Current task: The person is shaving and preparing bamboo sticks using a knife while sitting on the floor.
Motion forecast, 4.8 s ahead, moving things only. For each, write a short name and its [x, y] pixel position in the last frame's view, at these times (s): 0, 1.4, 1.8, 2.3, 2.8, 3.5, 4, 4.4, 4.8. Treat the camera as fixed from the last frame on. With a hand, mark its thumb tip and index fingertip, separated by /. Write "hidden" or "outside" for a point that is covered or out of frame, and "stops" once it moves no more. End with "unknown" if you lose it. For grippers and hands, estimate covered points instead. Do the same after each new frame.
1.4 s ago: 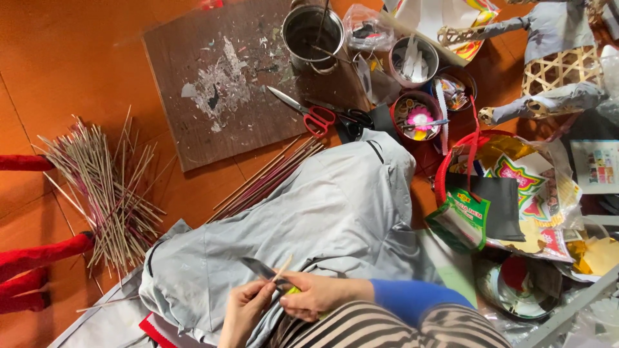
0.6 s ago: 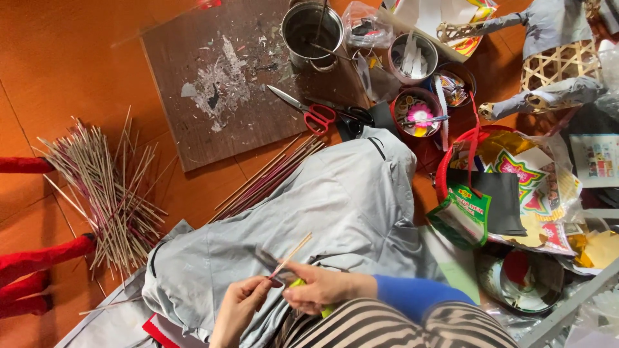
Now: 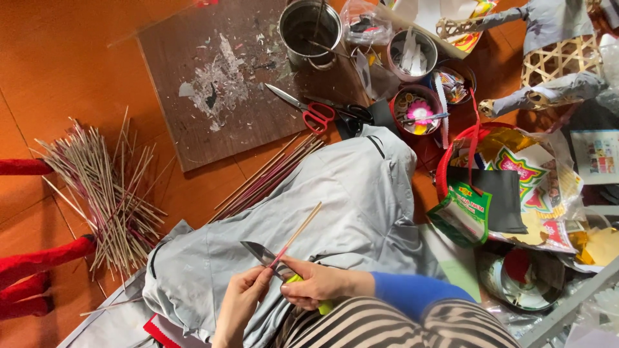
knife with yellow-green handle: [285, 273] [286, 268] [287, 270] [285, 262] [284, 261] [304, 253] [302, 264] [297, 263] [296, 282]
red-dyed bamboo stick: [270, 268] [290, 243] [302, 236] [301, 220] [286, 211] [327, 198] [336, 199] [320, 184] [357, 209]
left hand: [269, 272]/[275, 281] [271, 269]/[277, 271] [273, 272]/[277, 276] [273, 262]/[276, 261] [271, 258]/[252, 241] [273, 265]/[276, 260] [282, 264]/[285, 264] [289, 254]/[278, 241] [317, 253]/[313, 242]
right hand: [285, 291]/[265, 265] [283, 285]/[266, 268] [285, 286]/[264, 265] [283, 277]/[271, 267] [276, 275]/[266, 271] [295, 270]/[278, 251] [297, 276]/[286, 263] [292, 271]/[293, 273] [287, 294]/[280, 287]

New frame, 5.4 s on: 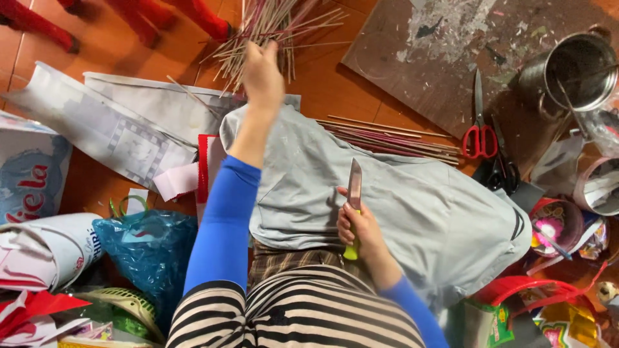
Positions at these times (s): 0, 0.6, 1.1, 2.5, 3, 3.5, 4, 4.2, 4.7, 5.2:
knife with yellow-green handle: [353, 208] [354, 207] [351, 205] [385, 190] [384, 189] [385, 188] [386, 190] [387, 190] [393, 191] [408, 205]
plain bamboo stick: [388, 127] [388, 131] [393, 122] [371, 150] [364, 150] [364, 151] [362, 151] [360, 152] [359, 153] [327, 147]
left hand: [274, 46]/[267, 52] [335, 117]/[335, 116] [340, 112]/[340, 110] [374, 157]/[385, 149] [375, 161]/[381, 154] [377, 159]/[383, 154] [380, 163]/[388, 157] [379, 163]/[386, 160] [376, 171]/[389, 167] [389, 181]/[392, 174]
right hand: [346, 205]/[339, 190] [347, 203]/[340, 192] [344, 201]/[336, 190] [395, 191]/[377, 167] [392, 193]/[384, 161] [393, 191]/[384, 161] [394, 194]/[391, 164] [395, 193]/[390, 168] [403, 191]/[396, 177] [426, 207]/[408, 176]

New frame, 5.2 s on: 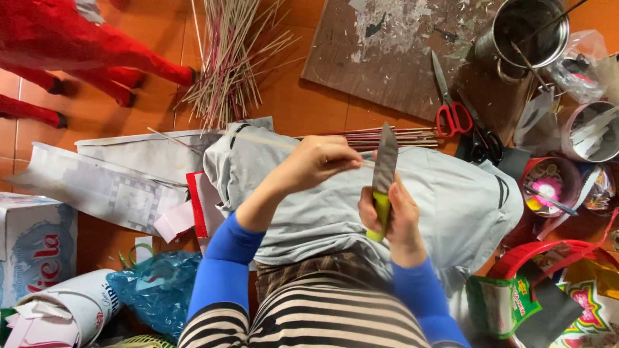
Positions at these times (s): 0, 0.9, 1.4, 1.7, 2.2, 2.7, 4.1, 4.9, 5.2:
knife with yellow-green handle: [381, 186] [351, 226] [352, 222] [353, 223] [354, 218] [360, 215] [364, 209] [354, 212] [353, 212]
plain bamboo stick: [296, 148] [292, 215] [302, 214] [314, 215] [331, 208] [350, 200] [411, 192] [425, 187] [427, 187]
left hand: [357, 166]/[360, 159] [343, 224]/[341, 221] [343, 214]/[345, 210] [343, 213]/[344, 211] [345, 206]/[344, 209] stops
right hand: [398, 183]/[376, 159] [368, 223]/[337, 212] [365, 220]/[337, 220] [370, 217]/[342, 204] [367, 214]/[341, 200] [374, 211]/[350, 193] [376, 206]/[351, 196] [367, 207]/[344, 195] [365, 208]/[342, 192]

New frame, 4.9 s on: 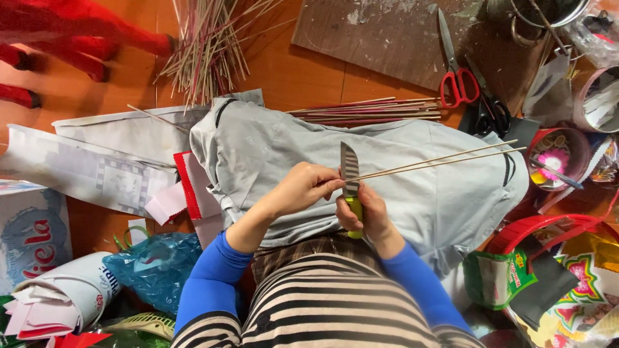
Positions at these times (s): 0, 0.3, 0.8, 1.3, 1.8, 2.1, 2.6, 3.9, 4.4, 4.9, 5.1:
knife with yellow-green handle: [351, 190] [351, 191] [345, 194] [302, 202] [331, 187] [332, 187] [336, 181] [402, 163] [373, 184] stops
plain bamboo stick: [428, 163] [431, 163] [420, 138] [480, 203] [236, 12] hidden hidden hidden hidden hidden hidden
red-dyed bamboo stick: hidden hidden hidden hidden hidden hidden hidden [329, 145] [284, 171] [278, 171] [278, 174]
left hand: [341, 183]/[341, 184] [342, 186]/[342, 184] [356, 165]/[358, 145] [395, 176]/[403, 173] [235, 53]/[232, 46] [209, 41]/[189, 11] [331, 103]/[330, 98] [264, 150]/[266, 141] [347, 165]/[348, 159] [343, 169]/[343, 163] [346, 171]/[345, 164]
right hand: [366, 186]/[340, 173] [363, 187]/[338, 170] [348, 170]/[334, 183] [334, 180]/[324, 197] [334, 176]/[317, 168] [335, 178]/[317, 168] [340, 172]/[324, 160] [419, 157]/[401, 134] [389, 182]/[364, 156] [390, 188]/[366, 162] [386, 188]/[364, 174]

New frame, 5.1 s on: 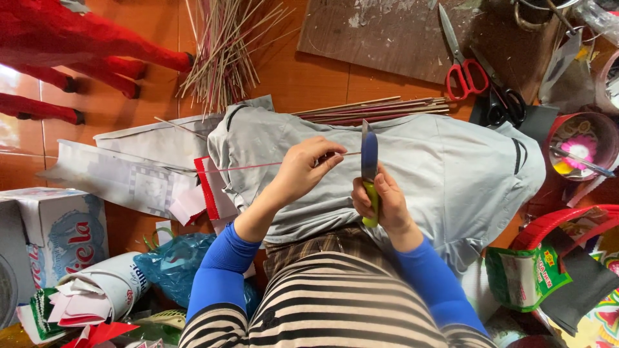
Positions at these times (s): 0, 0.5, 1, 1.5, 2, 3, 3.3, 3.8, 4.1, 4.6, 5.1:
knife with yellow-green handle: [368, 175] [364, 172] [366, 177] [363, 181] [366, 180] [367, 190] [366, 191] [367, 189] [367, 189] [363, 187] [358, 184]
left hand: [342, 159]/[342, 152] [348, 159]/[348, 152] [340, 162]/[342, 157] [339, 163]/[343, 157] [343, 163]/[345, 156] [343, 174]/[344, 169] [341, 174]/[344, 168] [346, 173]/[346, 171] [348, 173]/[346, 172] stops
right hand: [384, 175]/[362, 163] [374, 172]/[357, 158] [382, 175]/[353, 155] [379, 177]/[350, 161] [381, 176]/[353, 157] [382, 192]/[352, 172] [381, 192]/[352, 173] [382, 190]/[354, 168] [382, 189]/[355, 169] [379, 186]/[358, 169] [370, 187]/[348, 170]

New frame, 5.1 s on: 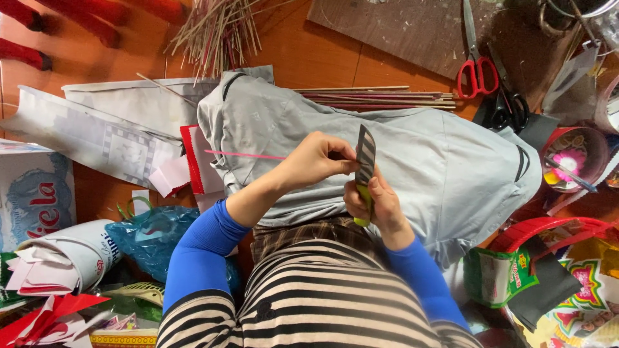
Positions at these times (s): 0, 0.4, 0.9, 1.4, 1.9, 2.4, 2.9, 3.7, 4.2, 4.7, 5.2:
knife with yellow-green handle: [364, 177] [369, 179] [372, 178] [370, 176] [370, 175] [365, 170] [362, 170] [364, 168] [362, 167] [372, 161] [361, 162]
red-dyed bamboo stick: [283, 159] [290, 162] [297, 162] [310, 163] [322, 160] [339, 158] [353, 158] [389, 152] [408, 144] [454, 136] [462, 125]
left hand: [355, 168]/[356, 166] [350, 169]/[348, 175] [350, 170]/[352, 171] [351, 167]/[349, 172] [350, 164]/[348, 167] [355, 160]/[355, 163] [355, 161]/[354, 164] [356, 154]/[354, 163] [356, 151]/[353, 161] [350, 149]/[349, 159] [355, 146]/[353, 155]
right hand: [377, 181]/[354, 161] [385, 183]/[356, 155] [386, 179]/[358, 156] [386, 174]/[359, 151] [384, 172]/[356, 148] [382, 164]/[354, 142] [376, 164]/[351, 146] [383, 160]/[358, 140] [377, 158]/[351, 156] [385, 153]/[362, 157] [375, 154]/[348, 161]

